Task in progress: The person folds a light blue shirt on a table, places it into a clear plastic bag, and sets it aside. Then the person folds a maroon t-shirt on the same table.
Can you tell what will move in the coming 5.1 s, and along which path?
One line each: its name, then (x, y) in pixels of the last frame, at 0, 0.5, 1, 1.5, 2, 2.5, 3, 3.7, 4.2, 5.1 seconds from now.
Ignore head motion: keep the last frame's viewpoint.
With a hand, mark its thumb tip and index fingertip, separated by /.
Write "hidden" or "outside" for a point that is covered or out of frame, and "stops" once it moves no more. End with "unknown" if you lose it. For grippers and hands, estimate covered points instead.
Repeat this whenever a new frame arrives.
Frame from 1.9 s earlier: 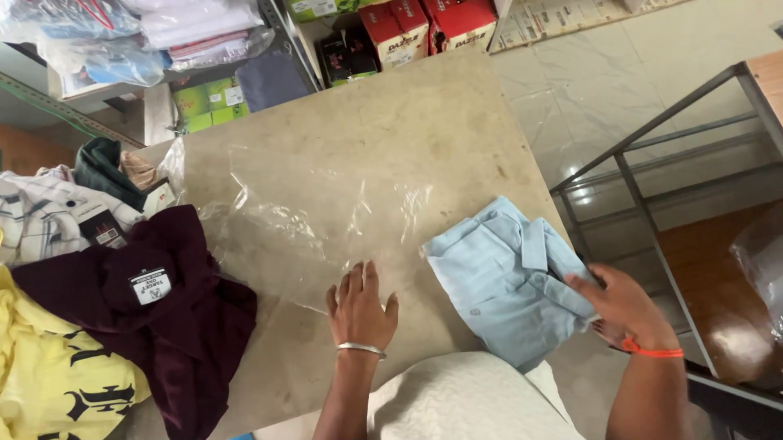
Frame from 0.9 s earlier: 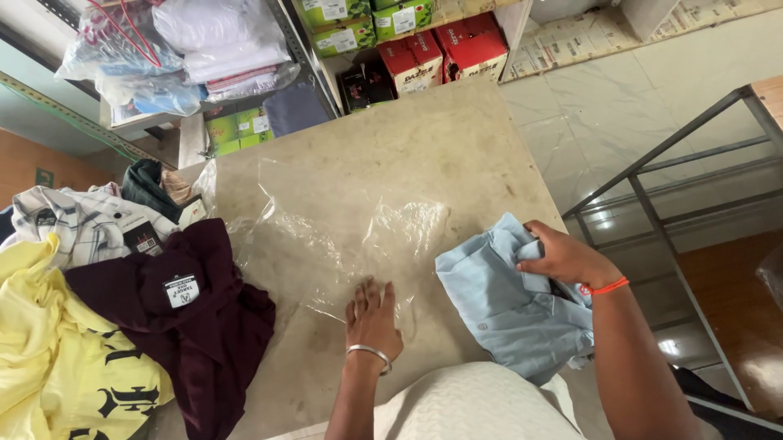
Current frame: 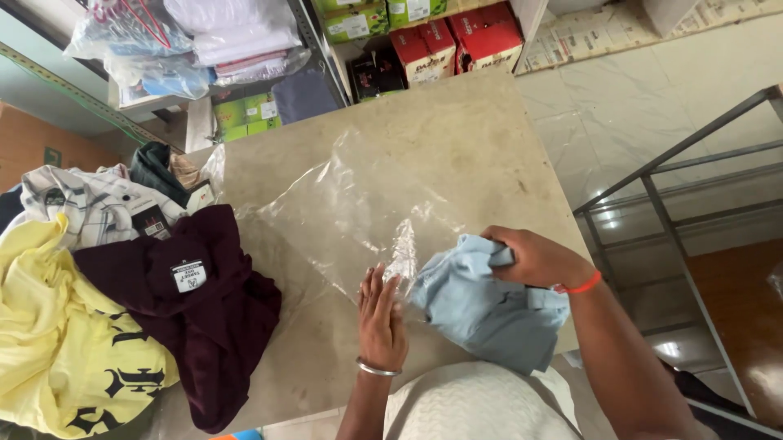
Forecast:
light blue shirt: (487, 306) (486, 310) (479, 314) (484, 292) (487, 274) (481, 275) (455, 270) (462, 275) (465, 280) (470, 290)
clear plastic bag: (361, 220) (351, 226) (349, 226) (373, 186) (416, 155) (410, 161) (419, 149) (425, 153) (435, 155) (457, 231)
left hand: (392, 303)/(395, 273) (385, 303)/(384, 274) (387, 306)/(390, 274) (386, 294)/(401, 275) (393, 261)/(400, 248) (398, 262)/(397, 255) (381, 249)/(384, 239) (382, 244)/(382, 239) (385, 250)/(376, 228) (397, 325)/(397, 302)
right hand: (497, 277)/(483, 252) (480, 281)/(455, 251) (465, 277)/(443, 252) (477, 248)/(470, 226) (502, 223)/(502, 198) (495, 224)/(495, 203) (478, 224)/(492, 200) (499, 232)/(535, 197) (501, 231)/(500, 237) (543, 293)/(529, 296)

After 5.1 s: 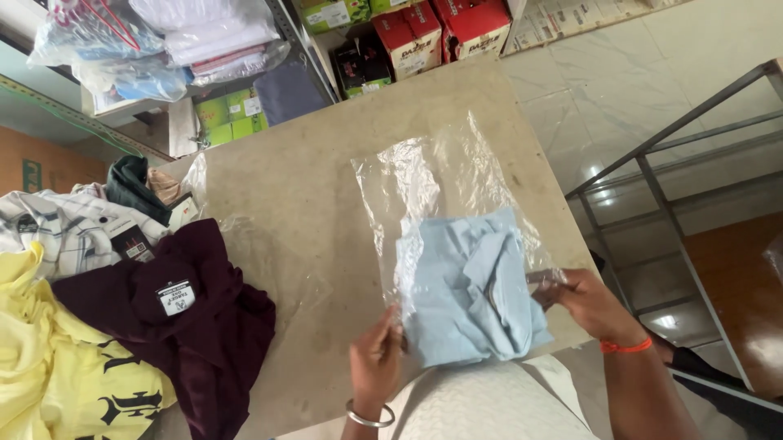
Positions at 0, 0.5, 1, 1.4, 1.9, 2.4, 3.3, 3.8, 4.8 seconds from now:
light blue shirt: (471, 288) (438, 264) (471, 251) (484, 249) (459, 273) (439, 266) (439, 266) (439, 266) (463, 344)
clear plastic bag: (455, 226) (427, 256) (514, 254) (520, 255) (488, 266) (473, 262) (473, 262) (473, 262) (486, 314)
left hand: (399, 330)/(398, 307) (272, 330)/(266, 308) (495, 412)/(500, 399) (441, 282)/(403, 255) (417, 301)/(385, 277) (440, 257)/(420, 223) (432, 244)/(414, 208) (435, 273)/(411, 235) (426, 285)/(422, 287)
right hand: (546, 289)/(532, 292) (628, 186)/(591, 200) (607, 173)/(606, 164) (593, 266)/(613, 245) (566, 264)/(590, 230) (443, 258)/(445, 221) (432, 244)/(437, 209) (437, 276)/(439, 235) (440, 283)/(461, 288)

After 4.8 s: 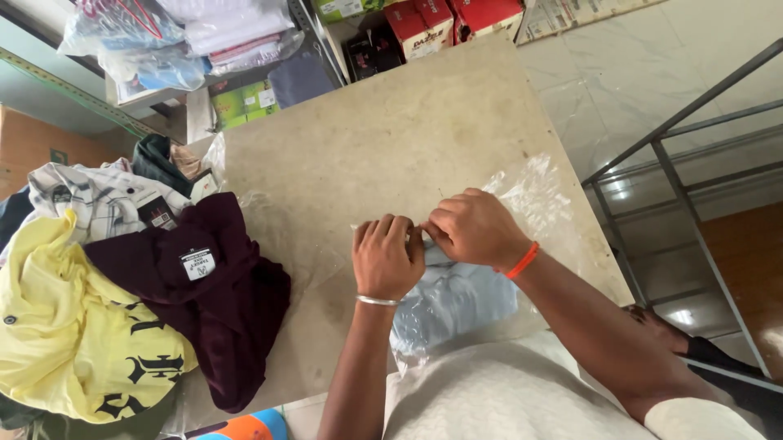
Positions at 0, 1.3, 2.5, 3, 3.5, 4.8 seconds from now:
light blue shirt: (450, 291) (413, 217) (425, 239) (430, 224) (466, 240) (419, 238)
clear plastic bag: (471, 263) (435, 211) (445, 228) (453, 207) (538, 219) (453, 227)
left hand: (414, 228)/(410, 230) (414, 200)/(399, 167) (377, 261)/(354, 244) (379, 266)/(384, 248) (418, 267)/(426, 254) (428, 243)/(413, 211)
right hand: (427, 226)/(446, 231) (417, 199)/(418, 170) (495, 219)/(536, 177) (484, 277)/(484, 212) (561, 234)/(615, 177) (429, 243)/(423, 216)

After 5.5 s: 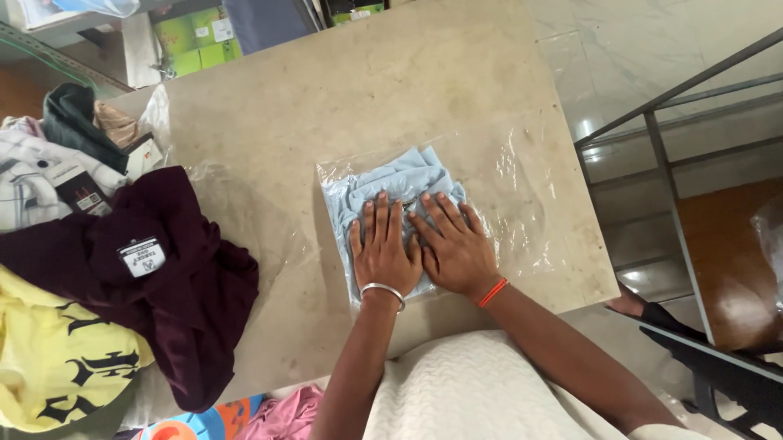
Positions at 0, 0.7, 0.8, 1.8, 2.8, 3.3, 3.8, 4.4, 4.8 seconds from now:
light blue shirt: (396, 222) (396, 222) (396, 222) (427, 260) (506, 244) (594, 253) (616, 239) hidden hidden
clear plastic bag: (434, 216) (434, 216) (434, 216) (459, 261) (540, 239) (607, 233) (612, 233) (609, 309) hidden
left hand: (413, 239)/(397, 201) (351, 301)/(335, 282) (354, 294)/(338, 279) (385, 295)/(382, 281) (472, 290)/(448, 239) (509, 333)/(514, 297) (439, 304)/(440, 285) (421, 294)/(422, 288) (425, 372)/(432, 346)
right hand: (423, 243)/(412, 214) (518, 264)/(576, 223) (515, 265)/(569, 221) (534, 282)/(573, 225) (537, 334)/(527, 336) (607, 322)/(599, 305) (641, 283)/(628, 271) (573, 307)/(573, 292) (468, 319)/(460, 299)

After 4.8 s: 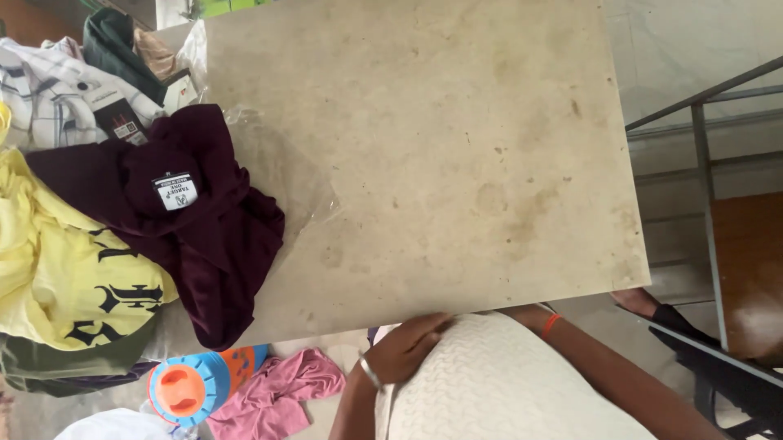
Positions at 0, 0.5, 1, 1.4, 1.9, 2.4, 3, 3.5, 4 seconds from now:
maroon t-shirt: (187, 218) (187, 218) (187, 218) (187, 218) (197, 221) (518, 240) (478, 203) (451, 223) (416, 237)
left hand: (436, 341)/(445, 318) (402, 348)/(393, 321) (397, 365)/(401, 340) (390, 368)/(405, 347) (177, 214)/(154, 191) (486, 344)/(499, 256) (410, 225)/(419, 210) (275, 213)/(261, 195) (428, 219)/(423, 192)
right hand: (480, 300)/(474, 280) (496, 316)/(486, 299) (520, 344)/(503, 333) (532, 334)/(518, 329) (524, 309)/(524, 324) (531, 320)/(516, 315) (534, 250)/(540, 256) (627, 217)/(598, 205) (546, 309)/(520, 288)

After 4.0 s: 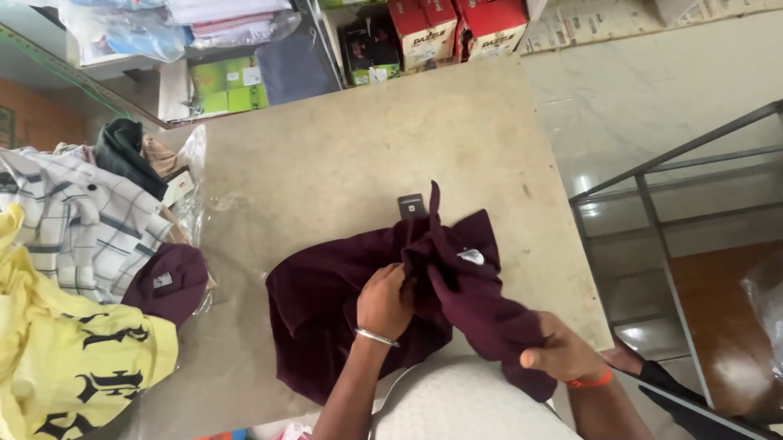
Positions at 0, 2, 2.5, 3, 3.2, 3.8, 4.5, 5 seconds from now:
maroon t-shirt: (404, 299) (461, 281) (379, 231) (390, 275) (397, 276) (393, 278) (386, 185) (396, 192)
left hand: (412, 282)/(405, 257) (172, 166)/(148, 140) (256, 312)/(232, 303) (254, 350)/(225, 337) (289, 307)/(247, 296) (247, 240)/(222, 231) (329, 296)/(264, 284) (282, 318)/(263, 309)
right hand: (530, 357)/(505, 339) outside (496, 259)/(519, 223) (544, 216)/(573, 187) (553, 233)/(588, 211) (597, 188)/(606, 166) (540, 234)/(559, 222) (563, 226)/(564, 199)

